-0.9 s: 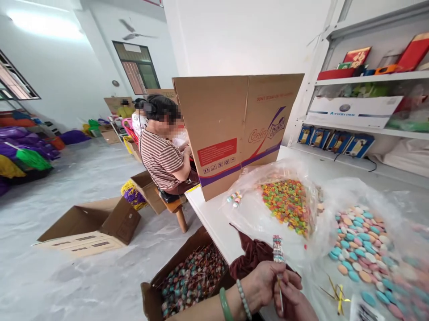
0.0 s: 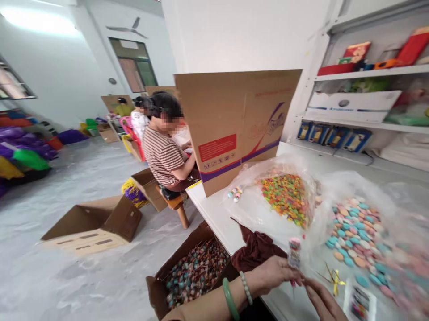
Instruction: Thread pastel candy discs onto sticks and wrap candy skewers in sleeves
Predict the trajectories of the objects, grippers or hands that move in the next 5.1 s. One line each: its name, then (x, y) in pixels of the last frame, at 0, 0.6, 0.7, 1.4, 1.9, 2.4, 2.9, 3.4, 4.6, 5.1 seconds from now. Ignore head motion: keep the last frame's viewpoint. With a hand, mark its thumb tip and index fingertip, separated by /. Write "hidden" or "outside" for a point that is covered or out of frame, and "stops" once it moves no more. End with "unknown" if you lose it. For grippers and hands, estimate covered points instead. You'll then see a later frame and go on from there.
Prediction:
candy skewer in printed sleeve: (294, 253) (330, 294) (317, 278) (290, 247) (286, 247) (302, 250) (300, 253) (299, 255) (264, 276) (245, 278)
gold twist tie: hidden hidden hidden hidden hidden hidden (296, 263) (285, 259) hidden hidden
left hand: (306, 278)/(304, 284) (317, 304)/(311, 310) (312, 293)/(305, 301) (293, 264)/(284, 269) (283, 254)/(276, 260) (302, 263)/(291, 267) (297, 261)/(289, 268) (296, 264)/(289, 273) (277, 273)/(280, 283) (245, 286)/(241, 286)

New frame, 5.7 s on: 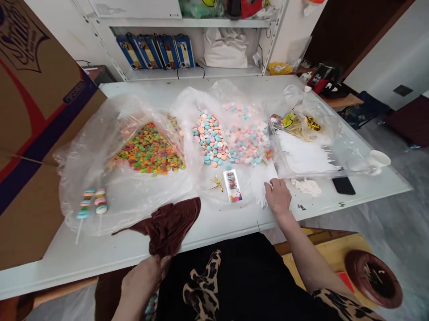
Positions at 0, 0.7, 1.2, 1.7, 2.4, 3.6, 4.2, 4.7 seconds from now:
clear printed candy sleeve: hidden (236, 182) (215, 197) (114, 243) (87, 258) (150, 224) (160, 219) (132, 227)
pastel candy disc skewer: (101, 202) (101, 202) (101, 202) (101, 202) (123, 201) (149, 192) (148, 202) (166, 218)
left hand: (166, 258)/(164, 268) (177, 240)/(177, 250) (212, 215)/(216, 209) (114, 236)/(122, 234) (93, 249)/(100, 247) (151, 211)/(152, 216) (153, 213)/(158, 212) (128, 223)/(127, 224)
right hand: (267, 183)/(269, 185) (247, 183)/(244, 183) (220, 197)/(222, 200) (135, 220)/(141, 225) (137, 201)/(140, 202) (157, 222)/(163, 222) (170, 214)/(174, 216) (188, 225)/(192, 229)

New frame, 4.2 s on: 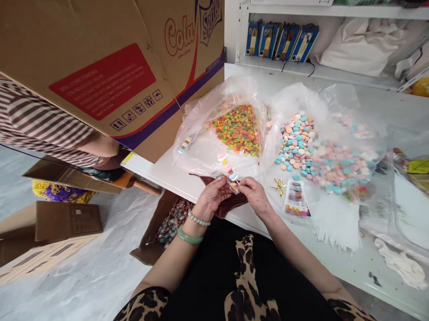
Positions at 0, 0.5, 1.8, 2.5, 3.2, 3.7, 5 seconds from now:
clear printed candy sleeve: (230, 185) (207, 178) (209, 177) (208, 181) (218, 173) (213, 165) hidden
pastel candy disc skewer: (227, 168) (234, 187) (232, 191) (230, 192) (237, 180) (232, 166) hidden
left hand: (226, 177)/(229, 179) (206, 173)/(207, 174) (210, 173)/(212, 176) (208, 175)/(210, 180) (218, 166)/(219, 169) (217, 162)/(216, 162) (230, 174)/(232, 172)
right hand: (240, 187)/(241, 190) (251, 205)/(251, 210) (250, 206)/(251, 211) (248, 207)/(248, 211) (249, 196)/(251, 198) (239, 179)/(243, 179) unknown

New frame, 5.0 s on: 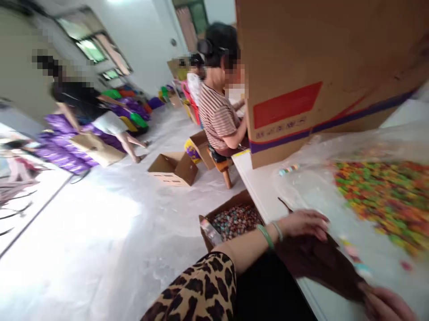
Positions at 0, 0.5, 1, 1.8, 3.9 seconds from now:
pastel candy disc skewer: hidden (321, 236) (306, 236) (324, 247) (303, 233)
left hand: (328, 224)/(328, 223) (312, 213)/(311, 214) unknown

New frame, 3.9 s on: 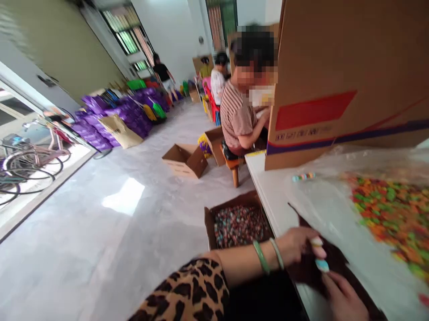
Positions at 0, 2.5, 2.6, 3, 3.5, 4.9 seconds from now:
clear printed candy sleeve: hidden (212, 200) (211, 194) (233, 173) (296, 234) outside
pastel candy disc skewer: (320, 254) hidden (250, 184) (247, 173) (309, 224) outside
left hand: (322, 236)/(323, 238) (213, 200)/(213, 203) (212, 194)/(213, 196) (230, 182)/(232, 181) (291, 235)/(295, 245) outside

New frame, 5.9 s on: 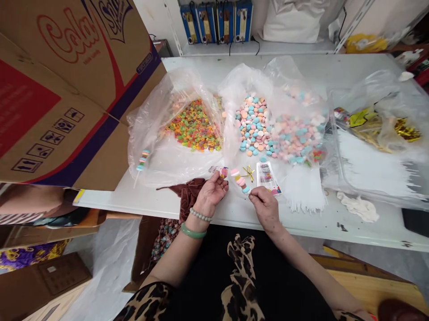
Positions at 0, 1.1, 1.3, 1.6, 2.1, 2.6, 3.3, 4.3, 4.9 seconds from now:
clear printed candy sleeve: (218, 171) (213, 175) (215, 178) (219, 180) (221, 175) (214, 174) (217, 181) (211, 175) (208, 173)
pastel candy disc skewer: (240, 181) (238, 182) (233, 174) (232, 171) (222, 183) (225, 174) (229, 171) (240, 177) (236, 183)
left hand: (220, 170)/(222, 172) (218, 176)/(217, 177) (221, 177)/(222, 176) (225, 178)/(227, 177) (231, 181)/(226, 183) (233, 179)/(233, 181) (225, 174)/(228, 177) (211, 172)/(212, 174) (209, 171)/(211, 172)
right hand: (252, 195)/(251, 199) (248, 194)/(248, 197) (240, 191)/(240, 192) (238, 189)/(238, 190) (234, 194)/(234, 196) (233, 189)/(233, 190) (234, 187)/(235, 186) (247, 190)/(247, 190) (255, 195)/(246, 192)

